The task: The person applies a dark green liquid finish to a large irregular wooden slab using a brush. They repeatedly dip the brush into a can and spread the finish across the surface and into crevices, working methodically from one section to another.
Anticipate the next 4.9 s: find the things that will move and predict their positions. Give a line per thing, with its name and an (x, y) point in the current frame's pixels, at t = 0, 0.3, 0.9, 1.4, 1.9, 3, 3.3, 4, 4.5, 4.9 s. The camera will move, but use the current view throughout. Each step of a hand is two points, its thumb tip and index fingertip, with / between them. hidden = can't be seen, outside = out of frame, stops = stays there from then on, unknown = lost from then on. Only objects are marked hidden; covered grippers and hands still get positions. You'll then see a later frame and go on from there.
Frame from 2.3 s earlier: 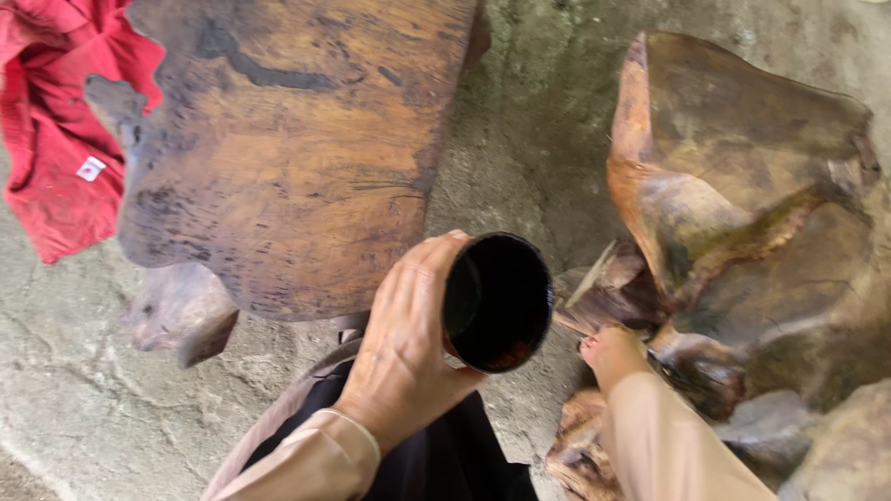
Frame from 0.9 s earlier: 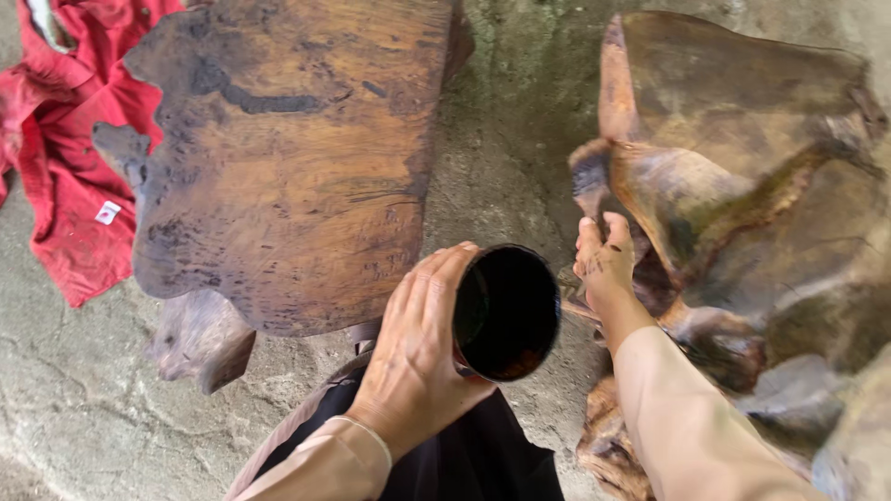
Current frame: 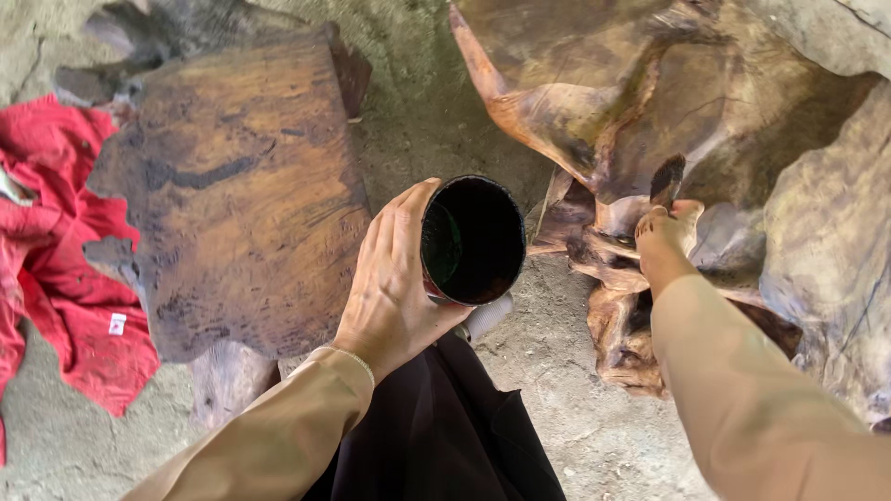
open red and white paint can: (471, 242) (505, 231) (597, 230) (640, 229) (664, 229) (621, 325) (557, 369) (573, 335) (562, 309) (577, 318)
dark stained paintbrush: (665, 192) (633, 200) (665, 238) (600, 240) (695, 243) (699, 318) (592, 275) (644, 332) (649, 331) (653, 331)
left hand: (482, 296)/(435, 182) (507, 283)/(475, 167) (588, 284)/(582, 163) (631, 279)/(636, 164) (654, 283)/(660, 167) (609, 370)/(618, 270) (548, 416)/(551, 321) (556, 364)/(577, 308) (544, 327)/(569, 295) (560, 337)/(585, 301)
right hand: (666, 205)/(671, 215) (639, 217)/(649, 229) (669, 243)/(661, 248) (603, 254)/(604, 256) (706, 268)/(689, 267) (704, 333)/(697, 338) (601, 285)/(601, 281) (650, 344)/(649, 337) (659, 362)/(655, 355) (698, 365)/(692, 352)

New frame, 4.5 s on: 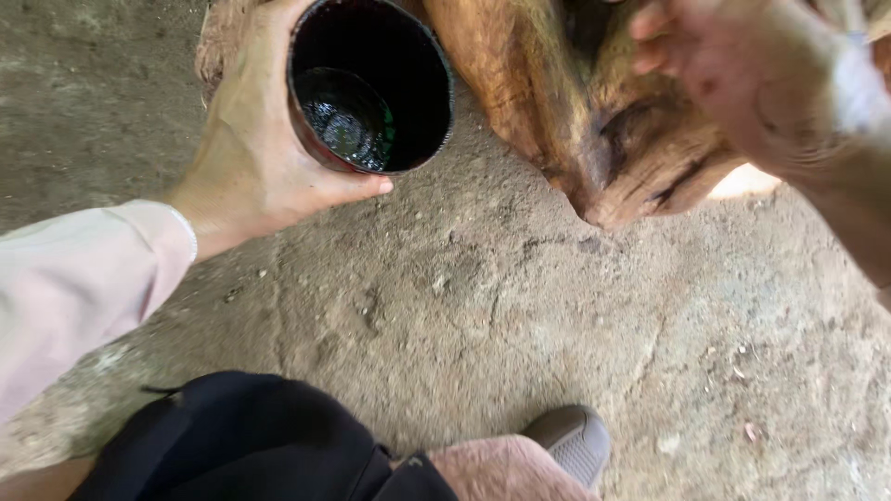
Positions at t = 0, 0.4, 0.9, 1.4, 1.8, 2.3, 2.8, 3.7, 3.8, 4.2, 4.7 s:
open red and white paint can: (369, 88) (420, 83) (477, 75) outside (483, 1) outside outside (339, 175) (340, 180) (317, 197) (317, 193)
dark stained paintbrush: outside outside (537, 15) outside outside outside outside outside outside outside outside
left hand: (384, 189)/outside (438, 184)/outside (472, 185)/outside (473, 91)/outside (468, 112)/outside (369, 58)/outside (426, 99)/outside (358, 229)/(286, 118) (354, 228)/(285, 131) (322, 256)/(247, 141) (222, 150)/(191, 18)
right hand: (717, 11)/(691, 7) outside outside outside outside outside outside outside outside outside outside

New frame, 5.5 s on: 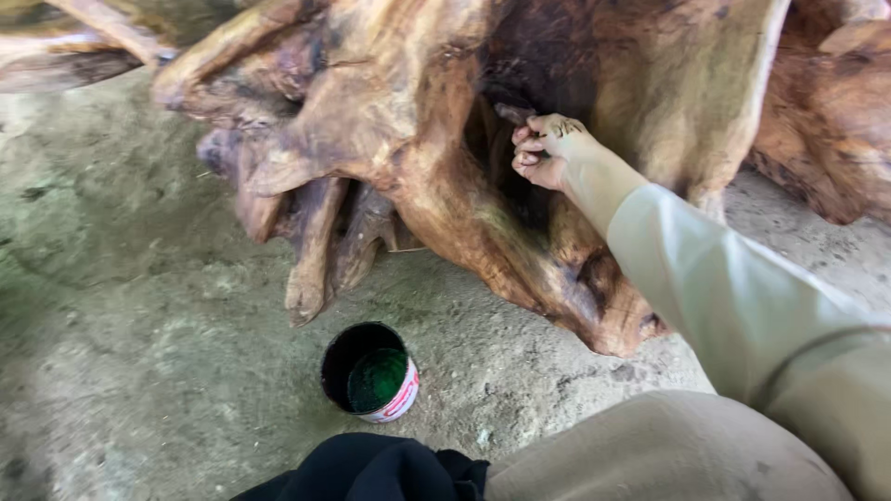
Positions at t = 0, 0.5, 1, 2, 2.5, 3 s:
dark stained paintbrush: (515, 114) (507, 96) (520, 77) (507, 123) (491, 135) (509, 111)
left hand: (284, 497)/(321, 450) (309, 463)/(309, 432) (52, 437)/(51, 408) unknown
right hand: (525, 118)/(529, 123) (505, 106)/(512, 112) (522, 78)/(528, 81) (517, 124)/(516, 112) (508, 134)/(510, 125) (525, 106)/(523, 106)

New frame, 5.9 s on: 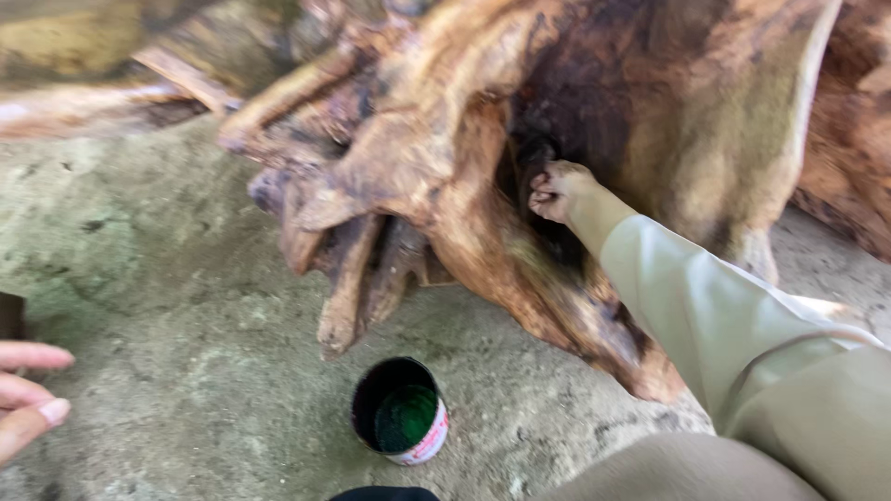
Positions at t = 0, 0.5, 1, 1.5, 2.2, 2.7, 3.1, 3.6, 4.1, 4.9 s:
dark stained paintbrush: (540, 160) (546, 128) (546, 134) (536, 139) (556, 132) (545, 124) (546, 135) (521, 158) (530, 134) (524, 146)
right hand: (547, 152)/(548, 150) (547, 147)/(547, 148) (545, 149)/(545, 147) (537, 149)/(541, 145) (555, 146)/(557, 148) (548, 138)/(550, 140) (544, 155)/(545, 152) (529, 163)/(531, 157) (530, 147)/(529, 150) (519, 153)/(519, 152)

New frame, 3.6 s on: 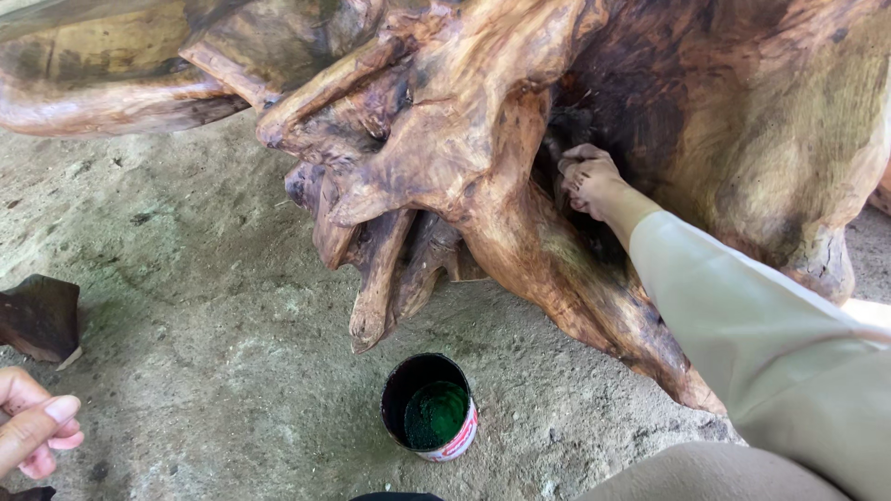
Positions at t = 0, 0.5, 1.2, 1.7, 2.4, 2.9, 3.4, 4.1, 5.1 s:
dark stained paintbrush: (555, 150) (566, 125) (560, 137) (553, 143) (560, 135) (563, 175) (559, 177) (614, 176) (625, 196)
left hand: (79, 390)/(59, 403) (63, 409)/(48, 417) (42, 426)/(26, 433) (86, 402)/(71, 407) (63, 416)/(50, 420) (70, 409)/(59, 412) (87, 396)/(77, 396) (238, 401)/(232, 396) (460, 384)/(458, 375)
right hand: (564, 155)/(566, 149) (566, 138)/(565, 142) (554, 145)/(554, 144) (554, 156)/(553, 151) (563, 143)/(562, 142) (571, 172)/(568, 168) (583, 175)/(571, 170) (622, 171)/(617, 183) (628, 173)/(618, 179)

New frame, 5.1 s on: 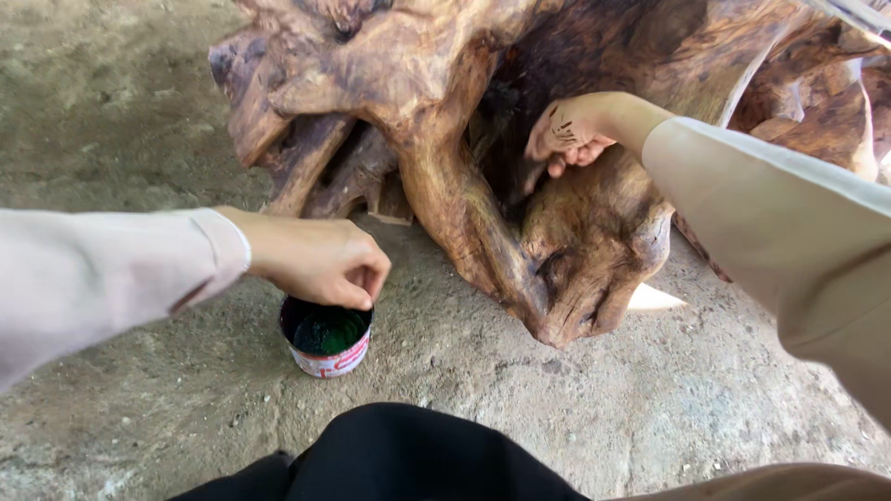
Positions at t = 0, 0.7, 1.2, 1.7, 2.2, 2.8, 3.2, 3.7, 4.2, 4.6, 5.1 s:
dark stained paintbrush: (530, 174) (534, 182) (552, 139) (515, 184) (496, 210) (523, 139) (565, 54) (560, 41) (482, 88) (489, 113) (498, 171)
left hand: (366, 301)/(363, 295) (343, 300)/(349, 271) (362, 294)/(360, 264) (328, 284)/(319, 259) (288, 277)/(268, 263) (263, 278)/(248, 268) (251, 277)/(241, 268) (280, 262)/(274, 251) (331, 238)/(326, 232) (354, 228)/(340, 215) (337, 198)/(355, 142)
right hand: (538, 154)/(528, 159) (549, 168)/(539, 174) (562, 143)/(563, 142) (534, 184)/(527, 176) (516, 202)/(505, 197) (536, 141)/(520, 134) (589, 69)/(573, 57) (556, 73)/(545, 59) (521, 105)/(502, 101) (521, 130)/(505, 127) (520, 156)/(510, 148)

